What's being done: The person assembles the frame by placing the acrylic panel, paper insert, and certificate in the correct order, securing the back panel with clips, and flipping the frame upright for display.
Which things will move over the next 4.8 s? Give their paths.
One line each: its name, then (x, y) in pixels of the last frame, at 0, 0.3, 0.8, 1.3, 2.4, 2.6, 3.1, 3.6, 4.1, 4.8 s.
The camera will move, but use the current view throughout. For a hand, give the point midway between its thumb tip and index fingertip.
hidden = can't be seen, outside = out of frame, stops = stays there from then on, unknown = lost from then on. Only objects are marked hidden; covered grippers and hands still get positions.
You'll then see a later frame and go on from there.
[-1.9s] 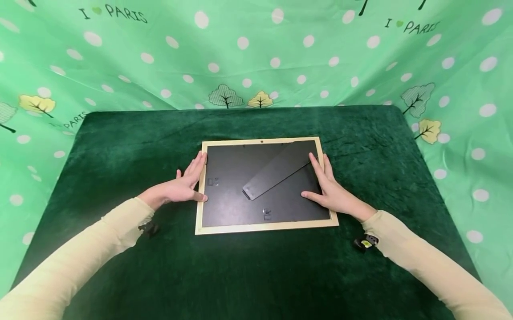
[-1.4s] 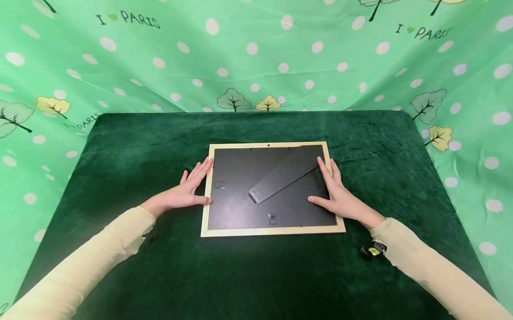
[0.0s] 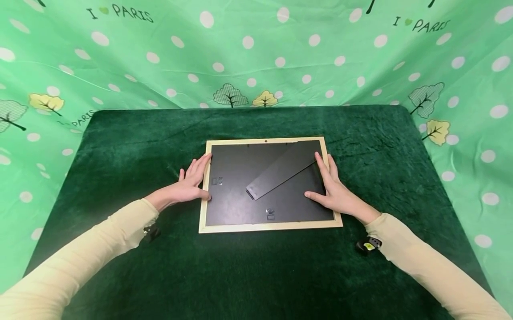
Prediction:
left hand: (206, 175) (206, 175) (205, 177) (203, 181) (191, 175) (192, 173) (193, 173) (201, 185) stops

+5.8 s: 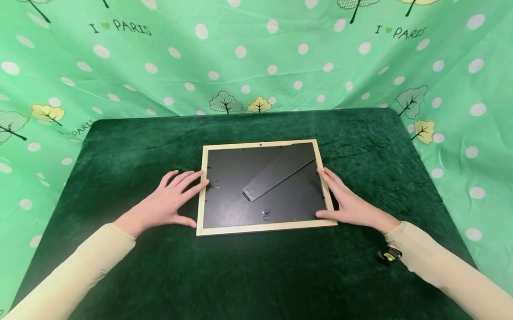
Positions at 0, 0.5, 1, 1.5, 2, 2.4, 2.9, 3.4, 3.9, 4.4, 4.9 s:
wooden picture frame: (264, 185) (264, 185) (264, 182) (264, 165) (252, 148) (204, 132) (155, 135) (136, 161) (144, 161) (141, 161) (131, 164)
left hand: (198, 207) (197, 218) (197, 211) (178, 172) (157, 129) (105, 82) (80, 49) (123, 60) (139, 70) (133, 71) (120, 71)
right hand: (316, 192) (318, 208) (323, 203) (335, 161) (335, 126) (289, 120) (190, 145) (98, 207) (139, 209) (174, 201) (189, 194)

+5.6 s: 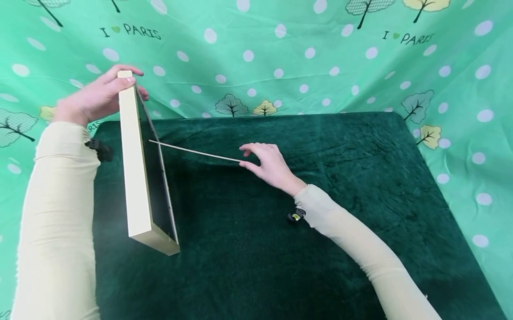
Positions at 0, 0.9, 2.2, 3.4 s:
wooden picture frame: (144, 162) (172, 148) (186, 146) (198, 152)
left hand: (131, 76) (124, 64) (132, 51) (134, 63)
right hand: (235, 156) (242, 126) (237, 147) (251, 134)

